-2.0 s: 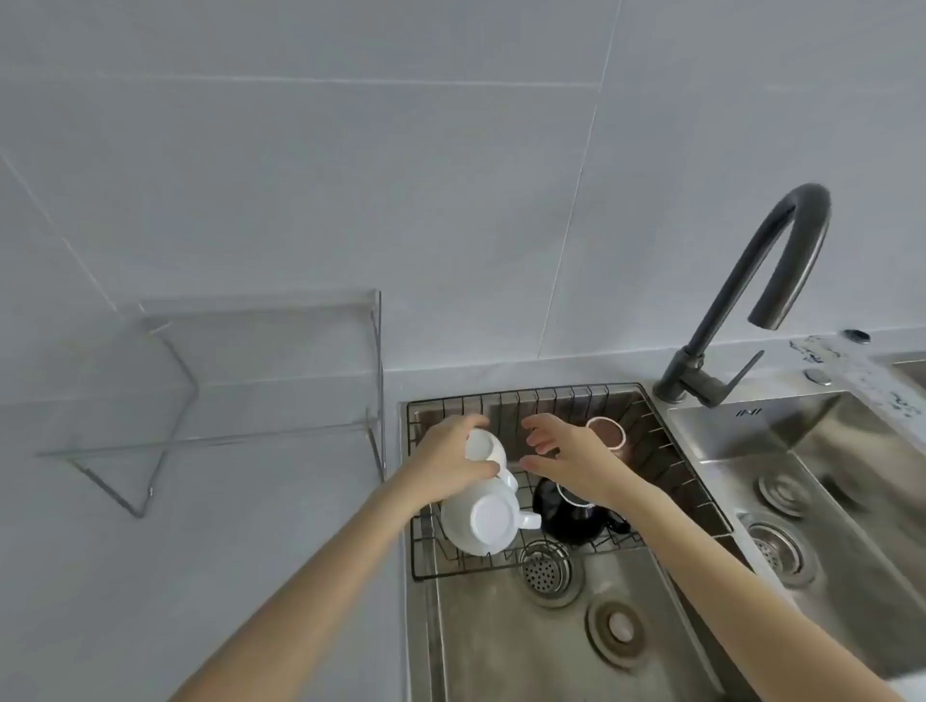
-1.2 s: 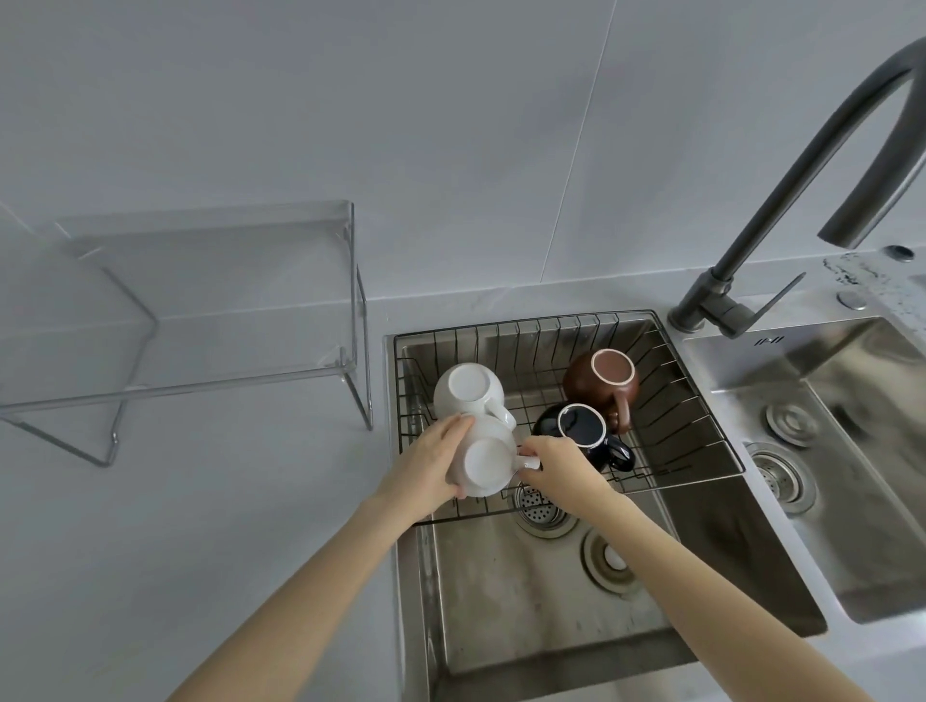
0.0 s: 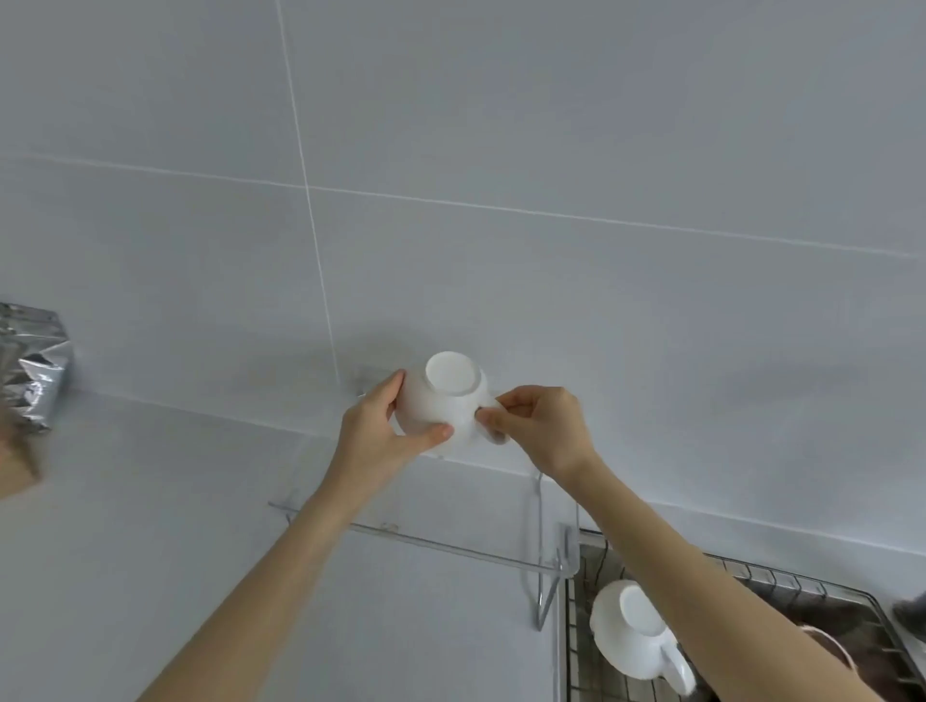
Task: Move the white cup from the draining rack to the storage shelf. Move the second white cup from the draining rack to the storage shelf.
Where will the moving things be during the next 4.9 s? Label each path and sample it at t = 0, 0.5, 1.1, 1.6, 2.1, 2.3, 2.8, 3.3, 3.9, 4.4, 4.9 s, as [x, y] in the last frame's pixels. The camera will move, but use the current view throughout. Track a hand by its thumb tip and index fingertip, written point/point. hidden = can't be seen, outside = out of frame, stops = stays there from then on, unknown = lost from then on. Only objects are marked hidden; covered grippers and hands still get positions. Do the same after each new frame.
white ceramic cup: [444, 400] [379, 400] stops
white ceramic cup: [634, 628] [634, 628] [634, 628] [634, 628] [642, 625] [639, 624] [663, 601] [586, 432] [365, 459] [353, 468] [352, 467]
left hand: [454, 432]/[428, 401] [381, 420]/[369, 386] [384, 415]/[364, 391] [613, 497]/[589, 426] [658, 653]/[640, 589] [660, 657]/[614, 571] [686, 629]/[650, 569] [617, 468]/[588, 420] [384, 475]/[356, 448] [375, 478]/[334, 467] [374, 473]/[335, 463]
right hand: [480, 413]/[485, 419] [396, 400]/[416, 419] [406, 411]/[412, 401] [618, 456]/[605, 442] [686, 656]/[674, 646] [669, 649]/[671, 667] [692, 627]/[694, 632] [622, 466]/[618, 462] [391, 469]/[396, 478] [383, 470]/[384, 474] [385, 464]/[384, 466]

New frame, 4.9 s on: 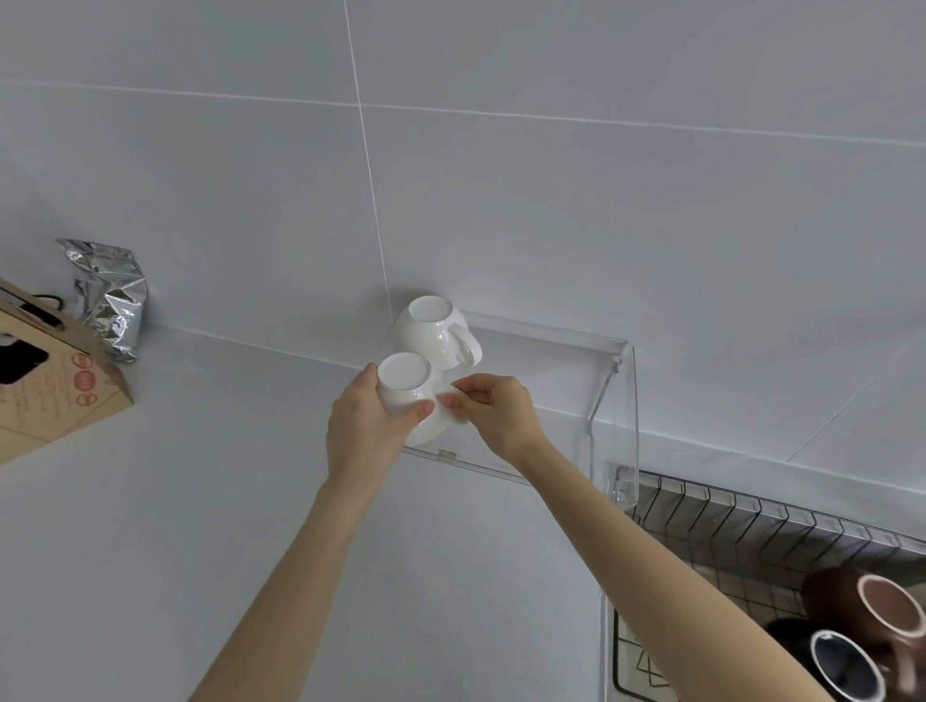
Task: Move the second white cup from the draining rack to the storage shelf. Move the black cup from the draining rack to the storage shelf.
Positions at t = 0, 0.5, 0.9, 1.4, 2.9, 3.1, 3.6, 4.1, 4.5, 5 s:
black ceramic cup: [828, 664] [828, 664] [828, 664] [836, 677] [575, 354] [565, 352] stops
left hand: [433, 403]/[396, 392] [604, 433]/[562, 356] [853, 669]/[809, 569] outside/[824, 626] [584, 369]/[553, 320] [575, 367]/[544, 323] [572, 373]/[540, 332] [718, 398]/[709, 348] [852, 583]/[827, 522] [883, 638]/[848, 564]
right hand: [444, 395]/[442, 397] [643, 395]/[625, 378] [904, 603]/[889, 590] outside/[882, 697] [618, 354]/[620, 351] [606, 351]/[607, 349] [602, 357]/[601, 351] [767, 378]/[758, 369] outside/[921, 552] [897, 657]/[897, 659]

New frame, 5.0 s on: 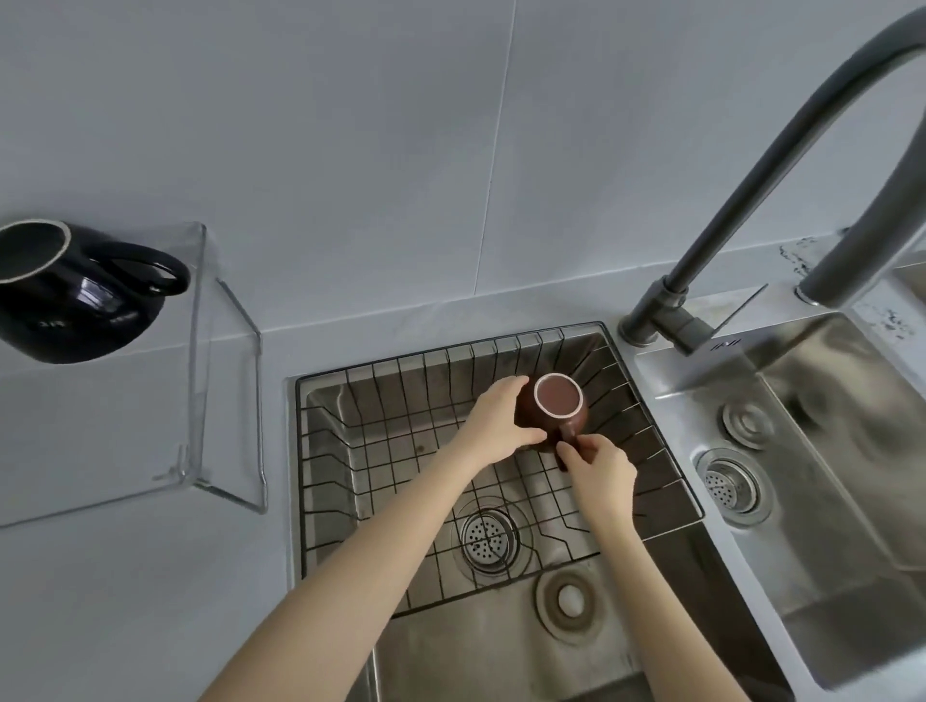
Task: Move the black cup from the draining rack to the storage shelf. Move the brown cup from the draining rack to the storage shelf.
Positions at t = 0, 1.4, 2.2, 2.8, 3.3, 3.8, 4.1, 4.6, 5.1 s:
black ceramic cup: [69, 291] [69, 291] [69, 291] [69, 291] [69, 291] [69, 291] [69, 291] [51, 286] [32, 284]
brown ceramic cup: [551, 408] [50, 353] [54, 411] [54, 416] [4, 412] [36, 427] [26, 436] stops
left hand: [548, 435]/[526, 377] outside [6, 461]/outside outside outside outside outside [36, 319]/[34, 272] outside
right hand: [564, 441]/[569, 438] [55, 405]/[79, 403] [60, 445]/[80, 433] [71, 452]/[81, 422] [77, 392]/[57, 372] [123, 404]/[108, 383] [96, 305]/[101, 274] [155, 266]/[132, 246] outside

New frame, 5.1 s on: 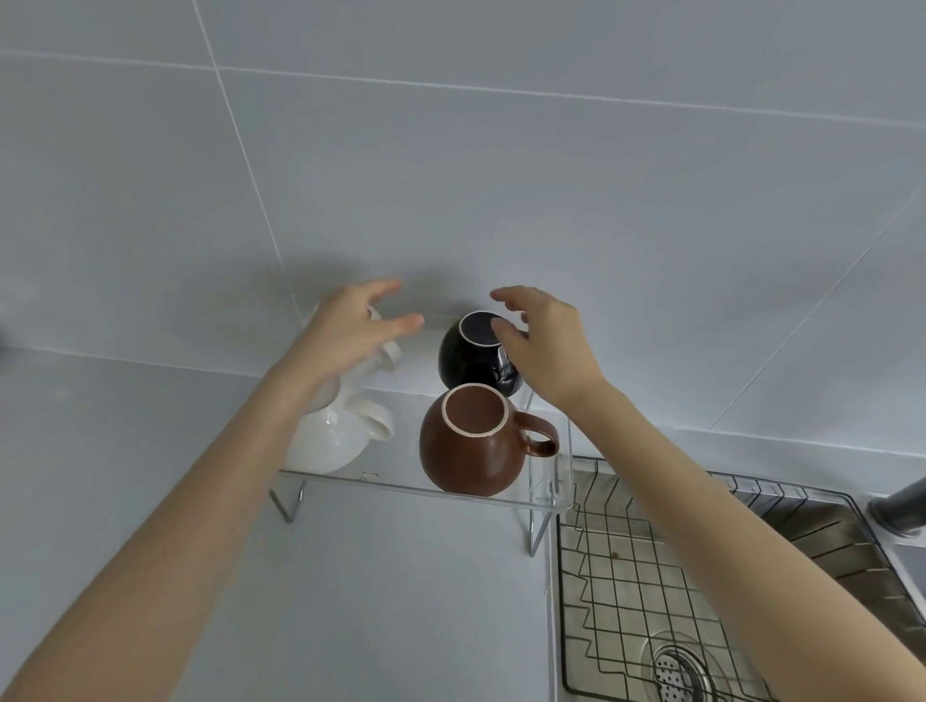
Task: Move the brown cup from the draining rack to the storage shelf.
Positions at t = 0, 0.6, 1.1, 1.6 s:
left hand: [430, 318]/[403, 274] [330, 348]/[330, 304] [340, 343]/[318, 336] [340, 345]/[315, 340]
right hand: [503, 318]/[495, 291] [393, 355]/[398, 352] [403, 341]/[399, 333] [403, 338]/[401, 328]

